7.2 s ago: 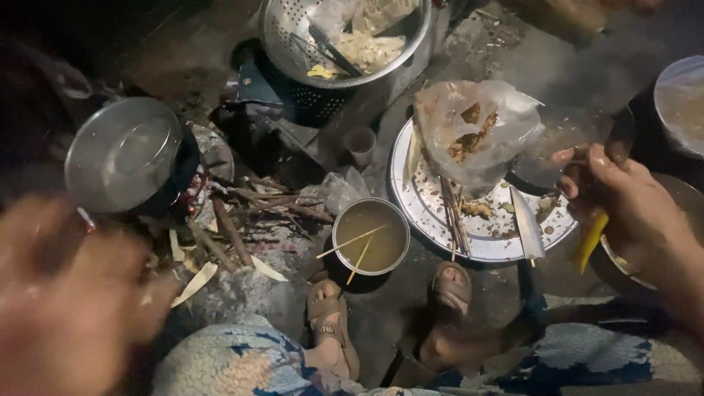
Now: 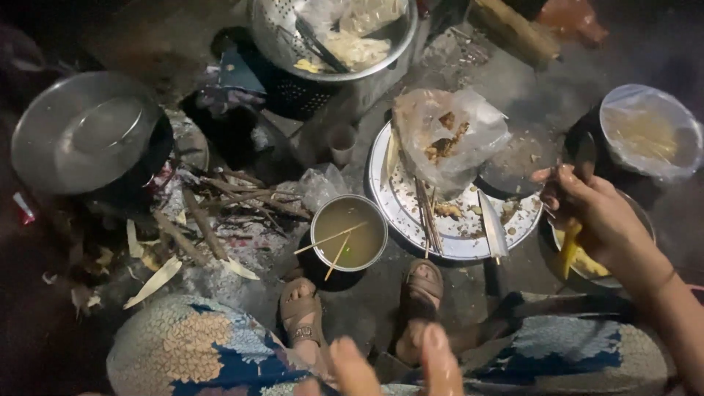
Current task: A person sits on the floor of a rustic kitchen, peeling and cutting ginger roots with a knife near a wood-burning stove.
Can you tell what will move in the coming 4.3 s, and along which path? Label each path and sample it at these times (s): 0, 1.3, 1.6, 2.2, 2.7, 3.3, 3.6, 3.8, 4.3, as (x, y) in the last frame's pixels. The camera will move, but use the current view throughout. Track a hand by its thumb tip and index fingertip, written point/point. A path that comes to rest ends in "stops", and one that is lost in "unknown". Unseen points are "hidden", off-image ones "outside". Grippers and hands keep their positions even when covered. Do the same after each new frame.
yellow-handled knife: (577, 209) (548, 135) (513, 172) (483, 159) (443, 131) (465, 150) (446, 171) (448, 172) (459, 165)
clear plastic bag of ginger and peels: (448, 137) (448, 137) (448, 137) (439, 129) (437, 127) (439, 131) (436, 128) (436, 124) (433, 130)
left hand: (487, 338)/(490, 308) (293, 220)/(309, 179) (297, 229)/(306, 197) (298, 239)/(309, 203) (301, 257)/(317, 216) (301, 263)/(316, 222) (307, 265)/(320, 230) (314, 279)/(322, 233) (327, 277)/(337, 233)
right hand: (564, 169)/(539, 180) (503, 123)/(506, 126) (475, 166)/(456, 153) (468, 148)/(460, 152) (435, 104)/(429, 123) (457, 153)/(459, 156) (424, 165)/(423, 160) (423, 160)/(427, 157) (436, 152)/(439, 144)

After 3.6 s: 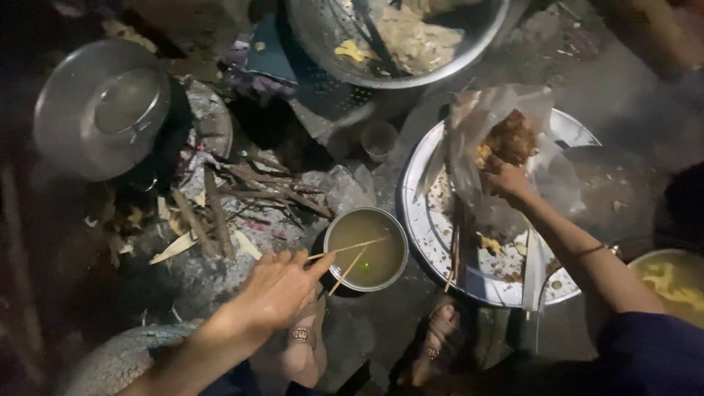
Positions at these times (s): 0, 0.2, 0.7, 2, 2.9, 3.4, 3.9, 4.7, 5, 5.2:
yellow-handled knife: (508, 189) (510, 192) (528, 187) (542, 269) (548, 316) (523, 306) (533, 336) (561, 349) (530, 345) (541, 343)
piece of ginger root: (491, 244) (491, 244) (491, 244) hidden (503, 212) (474, 180) (476, 176) (499, 215) (489, 219) (491, 222)
clear plastic bag of ginger and peels: (508, 148) (509, 145) (503, 154) (547, 237) stops
left hand: (308, 289)/(332, 250) (312, 305)/(333, 255) (322, 317)/(345, 268) (333, 296)/(357, 257) (511, 254)/(516, 198) (484, 205)/(490, 177) (474, 236)/(487, 170) (478, 274)/(504, 217) (481, 281)/(508, 222) (479, 290)/(504, 223)
right hand: (483, 177)/(484, 168) (484, 171)/(490, 167) (502, 164)/(510, 153) (507, 254)/(508, 251) (502, 274)/(512, 284) (527, 258)/(516, 212) (541, 285)/(519, 233) (564, 301)/(547, 239) (534, 311)/(526, 226) (539, 308)/(523, 227)

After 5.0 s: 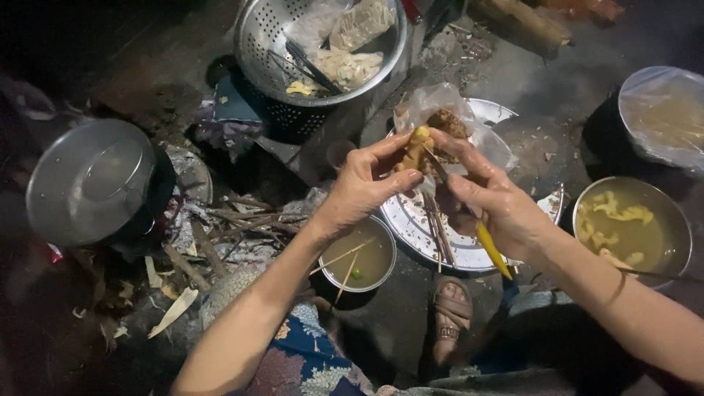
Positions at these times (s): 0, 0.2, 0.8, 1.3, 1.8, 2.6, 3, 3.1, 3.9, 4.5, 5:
yellow-handled knife: (468, 211) (475, 209) (485, 197) (496, 215) (474, 242) (475, 228) (462, 222) (464, 224) (459, 217) (463, 218) (454, 217)
piece of ginger root: (415, 151) (417, 153) (411, 151) (413, 151) (423, 162) (416, 165) (412, 151) stops
left hand: (417, 181)/(421, 136) (417, 187)/(421, 140) (409, 183)/(416, 141) (418, 192)/(414, 127) (419, 203)/(426, 138) (416, 206)/(420, 133) (420, 189)/(415, 118) (419, 186)/(414, 119) (414, 184)/(419, 117) (408, 180)/(416, 116) (423, 180)/(417, 111)
right hand: (454, 176)/(432, 131) (457, 173)/(432, 136) (470, 159)/(449, 133) (466, 175)/(449, 146) (441, 214)/(437, 139) (453, 189)/(434, 147) (433, 185)/(424, 159) (433, 182)/(426, 155) (426, 176)/(425, 138) (434, 174)/(422, 142) (430, 175)/(421, 151)

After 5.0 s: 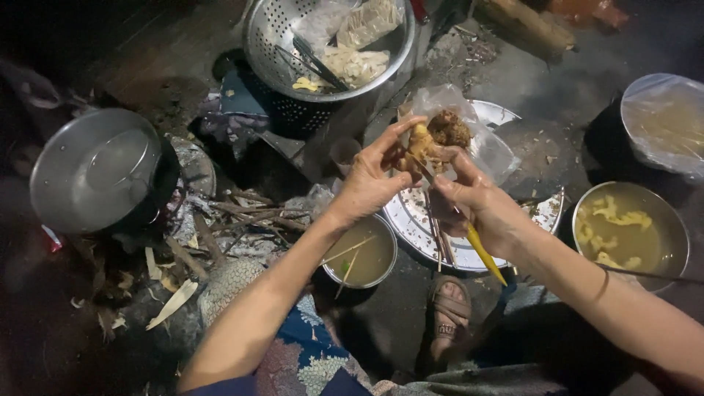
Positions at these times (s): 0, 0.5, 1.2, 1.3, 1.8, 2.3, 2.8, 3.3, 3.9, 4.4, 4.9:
yellow-handled knife: (460, 218) (469, 218) (464, 216) (460, 214) (470, 216) (474, 214) (474, 221) (477, 222) (475, 224) (473, 220) (467, 221)
left hand: (429, 181)/(427, 112) (424, 172)/(414, 107) (424, 174)/(415, 111) (425, 174)/(417, 110) (423, 170)/(417, 108) (424, 167)/(413, 106) (429, 174)/(422, 114) (420, 171)/(425, 121) (414, 165)/(426, 117) (413, 162)/(414, 123) (403, 154)/(407, 125)
right hand: (438, 176)/(428, 151) (444, 167)/(430, 146) (444, 171)/(431, 150) (442, 171)/(429, 150) (448, 165)/(431, 144) (453, 160)/(432, 149) (449, 173)/(433, 147) (452, 168)/(436, 149) (450, 170)/(436, 154) (449, 166)/(431, 158) (442, 175)/(429, 155)

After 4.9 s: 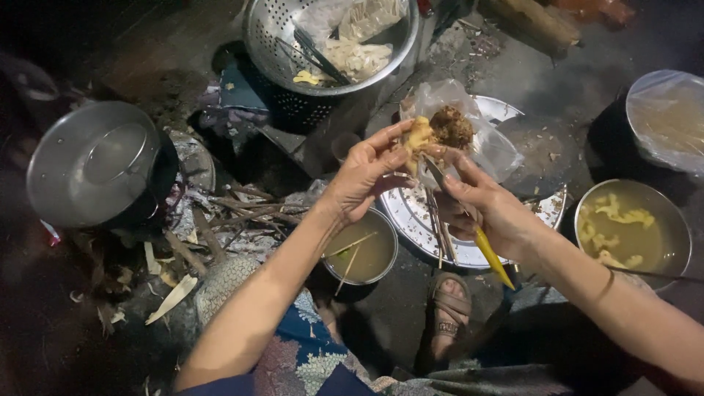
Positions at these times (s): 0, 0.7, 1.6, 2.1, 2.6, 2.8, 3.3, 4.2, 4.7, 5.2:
yellow-handled knife: (470, 220) (467, 219) (457, 213) (449, 216) (454, 212) (453, 214) (469, 204) (516, 248) (513, 259) (513, 259)
piece of ginger root: (417, 141) (419, 143) (414, 136) (417, 141) (419, 145) (420, 144) (423, 143) (456, 172) (461, 171) (462, 171)
left hand: (405, 151)/(409, 122) (402, 145)/(416, 125) (395, 133)/(411, 120) (403, 139)/(416, 122) (406, 146)/(416, 129) (408, 145)/(419, 128) (410, 144)/(419, 127) (444, 176)/(448, 158) (454, 183)/(452, 156) (452, 184)/(452, 157)
right hand: (445, 173)/(432, 152) (443, 170)/(432, 157) (438, 168)/(434, 138) (430, 183)/(432, 129) (441, 168)/(440, 146) (431, 179)/(429, 143) (453, 162)/(445, 142) (495, 207)/(495, 187) (482, 214)/(472, 187) (484, 209)/(469, 190)

